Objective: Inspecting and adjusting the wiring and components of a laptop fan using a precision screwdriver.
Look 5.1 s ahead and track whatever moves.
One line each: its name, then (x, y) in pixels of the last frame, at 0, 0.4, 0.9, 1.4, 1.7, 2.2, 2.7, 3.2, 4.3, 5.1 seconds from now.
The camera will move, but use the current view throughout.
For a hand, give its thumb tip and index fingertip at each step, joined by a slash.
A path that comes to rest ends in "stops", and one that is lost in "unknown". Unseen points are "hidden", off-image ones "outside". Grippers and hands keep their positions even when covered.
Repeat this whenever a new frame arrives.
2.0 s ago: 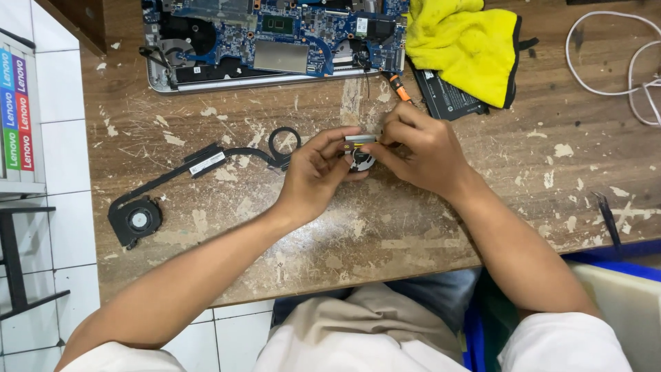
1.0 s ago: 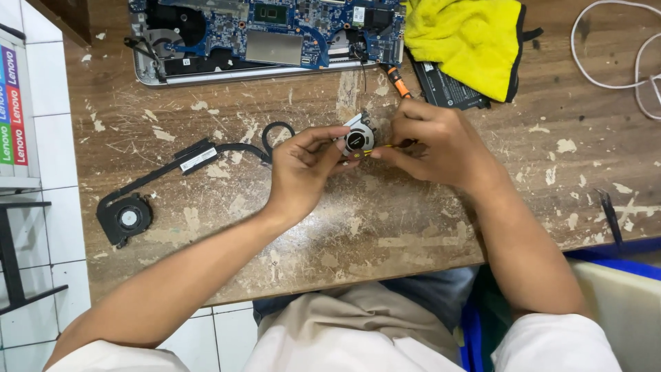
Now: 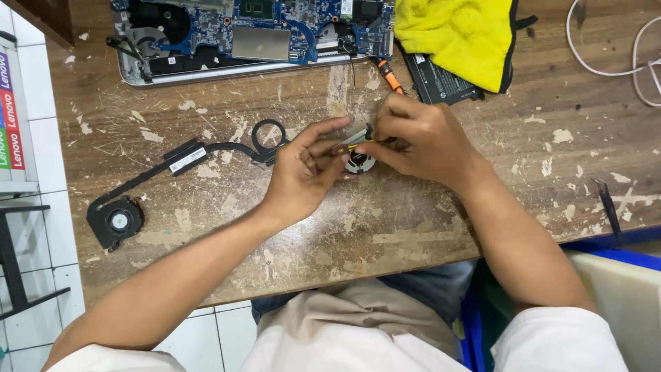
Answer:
small silver and black laptop fan: (358, 155) (360, 156) (357, 152) (356, 151) (358, 157) (355, 147) (352, 144) (342, 143) (343, 149) (343, 160)
small yellow-handled brush: (382, 144) (399, 117) (396, 127) (390, 133) (379, 147) (404, 116) (408, 105) (398, 125) (407, 122) (384, 152)
left hand: (346, 160)/(347, 119) (351, 163)/(348, 121) (349, 159)/(344, 118) (346, 160)/(342, 115) (350, 166)/(346, 110) (347, 159)/(336, 107) (343, 154)/(334, 110) (347, 154)/(339, 139) (348, 154)/(347, 141) (344, 160)/(343, 149)
right hand: (363, 144)/(385, 144) (378, 123)/(405, 120) (378, 134)/(402, 127) (371, 139)/(396, 138) (358, 149)/(382, 149) (384, 120)/(410, 120) (392, 102)/(415, 106) (381, 125)/(405, 128) (390, 122)/(411, 128) (359, 148)/(381, 156)

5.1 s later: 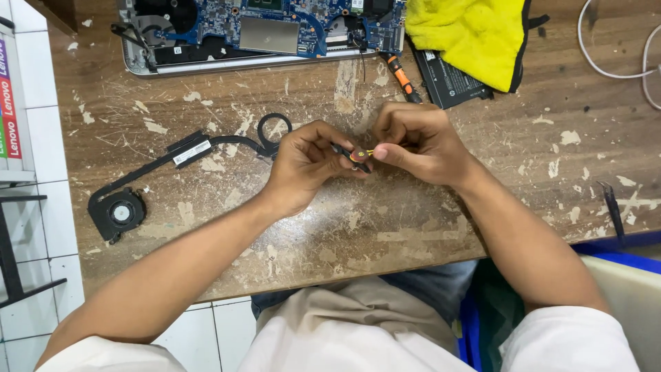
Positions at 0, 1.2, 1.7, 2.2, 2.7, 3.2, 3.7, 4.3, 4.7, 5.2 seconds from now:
small silver and black laptop fan: (350, 157) (346, 143) (344, 140) (343, 140) (343, 139) (340, 143) (340, 148) (342, 154) (341, 154) (332, 145)
small yellow-handled brush: (393, 150) (408, 123) (408, 130) (406, 136) (411, 139) (399, 138) (396, 127) (408, 136) (404, 141) (399, 140)
left hand: (351, 157)/(350, 146) (347, 145)/(331, 147) (345, 144)/(335, 144) (344, 140)/(337, 141) (345, 144)/(335, 142) (350, 149)/(335, 137) (354, 155)/(343, 128) (354, 161)/(337, 140) (359, 163)/(338, 142) (348, 145)/(343, 137)
right hand: (367, 145)/(389, 154) (388, 120)/(408, 128) (386, 128)/(405, 133) (385, 130)/(402, 136) (390, 135)/(406, 136) (380, 137)/(398, 136) (377, 130)/(395, 134) (383, 136)/(400, 138) (379, 141)/(397, 142) (378, 136)/(395, 139)

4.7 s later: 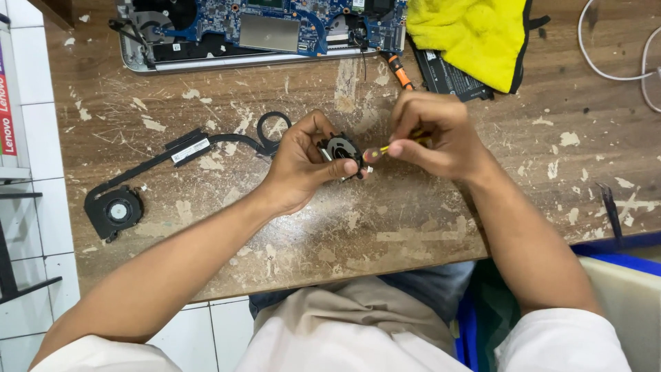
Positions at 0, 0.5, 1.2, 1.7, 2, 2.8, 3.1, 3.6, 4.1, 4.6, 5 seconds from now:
small yellow-handled brush: (404, 142) (399, 140) (398, 130) (393, 141) (400, 131) (399, 130) (398, 136) (397, 125) (392, 137) (390, 136) (395, 134)
left hand: (358, 164)/(338, 142) (348, 146)/(342, 138) (354, 155)/(352, 156) (356, 157)/(355, 155) (350, 150)/(351, 152) (338, 137)/(346, 141) (335, 134)/(347, 141) (334, 133)/(345, 141) (338, 139)/(347, 148) (346, 146)/(350, 153) (340, 139)/(348, 144)
right hand: (379, 141)/(396, 143) (377, 137)/(394, 140) (375, 129)/(393, 135) (372, 139)/(390, 146) (379, 132)/(399, 139) (375, 134)/(397, 140) (376, 137)/(399, 142) (375, 126)/(397, 135) (366, 133)/(391, 140) (368, 130)/(392, 139) (372, 134)/(396, 140)

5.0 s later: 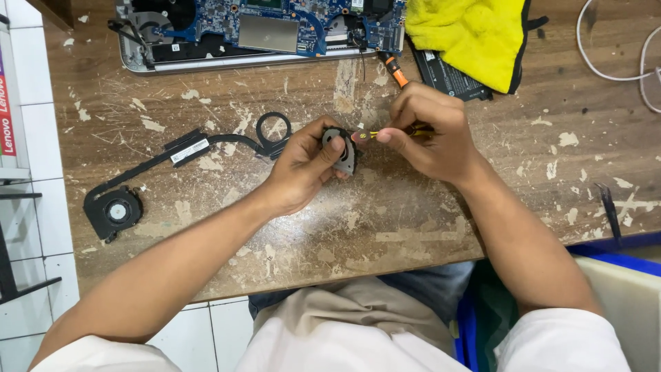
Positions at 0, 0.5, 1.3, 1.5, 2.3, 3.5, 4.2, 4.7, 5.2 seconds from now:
small silver and black laptop fan: (339, 150) (331, 138) (337, 144) (336, 143) (337, 144) (350, 142) (347, 132) (345, 134) (342, 126)
small yellow-handled brush: (395, 133) (388, 138) (398, 135) (391, 155) (396, 139) (393, 125) (385, 122) (395, 123) (399, 115)
left hand: (339, 138)/(347, 144) (329, 127)/(338, 133) (339, 138)/(335, 135) (338, 137)/(335, 134) (339, 138)/(335, 136) (362, 152)/(347, 140) (355, 147)/(346, 135) (349, 147)/(340, 139) (342, 140)/(334, 134)
right hand: (372, 133)/(395, 139) (369, 139)/(389, 138) (375, 141)/(394, 141) (371, 150)/(392, 150) (374, 145)/(396, 146) (373, 123)/(405, 126) (368, 117)/(395, 124) (375, 124)/(401, 125) (384, 112)/(406, 116)

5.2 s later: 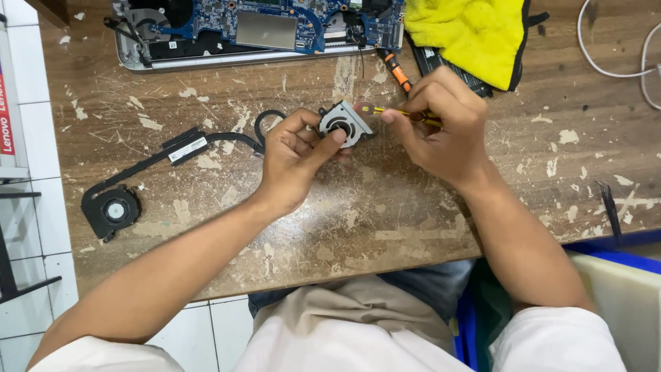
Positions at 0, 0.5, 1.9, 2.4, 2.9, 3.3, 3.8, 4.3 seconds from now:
small silver and black laptop fan: (343, 125) (333, 132) (344, 146) (346, 156) (349, 155) (347, 150) (343, 147) (343, 145)
small yellow-handled brush: (401, 114) (397, 123) (411, 116) (399, 143) (394, 145) (394, 137) (401, 139) (395, 138)
left hand: (343, 139)/(335, 133) (345, 147)/(339, 118) (351, 147)/(351, 131) (352, 159)/(350, 142) (352, 160)/(346, 142) (351, 157)/(345, 142) (349, 154)/(339, 141) (348, 151)/(337, 142)
right hand: (386, 111)/(407, 115) (385, 125)/(406, 124) (390, 114)/(405, 117) (377, 145)/(398, 150) (371, 145)/(391, 151) (372, 139)/(393, 142) (383, 136)/(398, 137) (374, 140)/(396, 139)

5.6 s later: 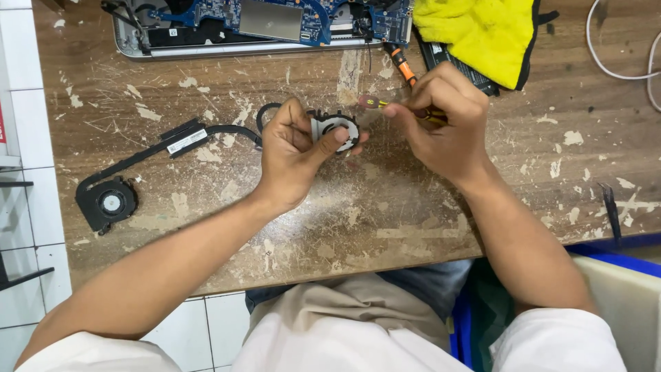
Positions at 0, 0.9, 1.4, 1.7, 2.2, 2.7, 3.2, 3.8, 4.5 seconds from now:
small silver and black laptop fan: (337, 132) (343, 138) (340, 134) (343, 136) (342, 137) (347, 140) (345, 141) (343, 143) (352, 156)
small yellow-handled brush: (404, 110) (397, 135) (395, 142) (406, 159) (396, 135) (403, 115) (412, 116) (403, 145) (410, 120)
left hand: (340, 134)/(308, 138) (345, 137)/(338, 126) (341, 133)/(334, 125) (343, 134)/(337, 127) (346, 136)/(330, 132) (351, 147)/(319, 144) (348, 147)/(316, 141) (350, 148)/(323, 136) (359, 168)/(324, 148)
right hand: (381, 109)/(405, 117) (377, 133)/(396, 137) (373, 138)/(398, 145) (383, 157)/(406, 164) (380, 139)/(399, 135) (386, 121)/(410, 126) (395, 119)/(414, 123) (385, 138)/(403, 137) (391, 118)/(409, 124)

